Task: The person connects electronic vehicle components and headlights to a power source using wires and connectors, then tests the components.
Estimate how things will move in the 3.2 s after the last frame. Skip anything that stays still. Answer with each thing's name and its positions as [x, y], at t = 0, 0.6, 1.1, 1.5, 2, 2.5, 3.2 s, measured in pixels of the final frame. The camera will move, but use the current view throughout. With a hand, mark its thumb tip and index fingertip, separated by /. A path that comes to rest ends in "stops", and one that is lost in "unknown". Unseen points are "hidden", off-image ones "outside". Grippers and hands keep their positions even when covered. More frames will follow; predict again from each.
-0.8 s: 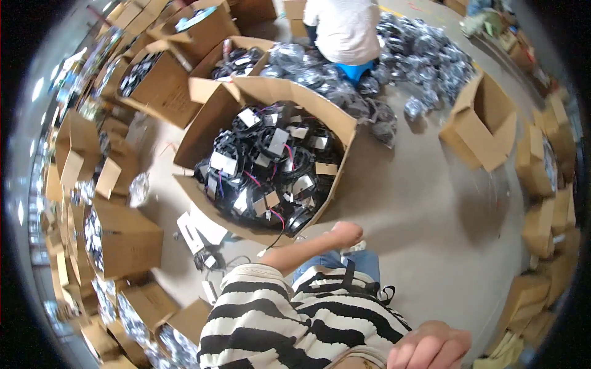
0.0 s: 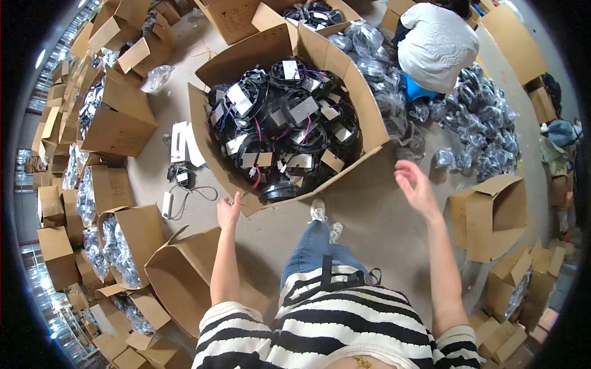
large cardboard box full of black headlights: [284, 120] [283, 115] [290, 122] [306, 157] [342, 198] [384, 244] [412, 285]
left hand: [238, 196]/[228, 201] [248, 199]/[241, 207] [245, 199]/[239, 203] [253, 221]/[245, 224] [278, 255]/[270, 258] [322, 295]/[315, 298] [361, 320]/[355, 322]
right hand: [399, 179]/[401, 167] [379, 142]/[389, 146] [374, 136]/[379, 136] [389, 172]/[393, 170] [408, 212]/[410, 208] [433, 240]/[433, 236] [453, 260]/[455, 254]

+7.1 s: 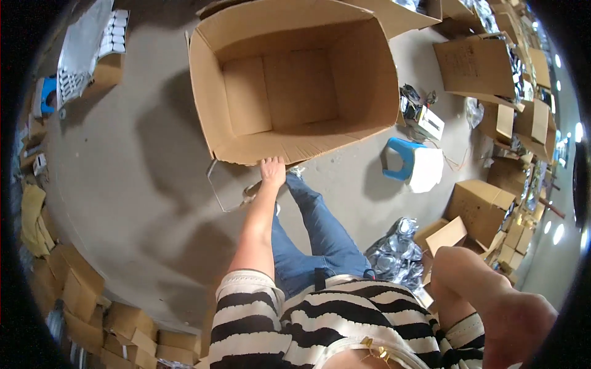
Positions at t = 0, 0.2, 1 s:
empty open cardboard box: [291, 83] [287, 87] [143, 217]
left hand: [281, 169]/[279, 161] [262, 152]/[261, 153] [127, 286]/[127, 285]

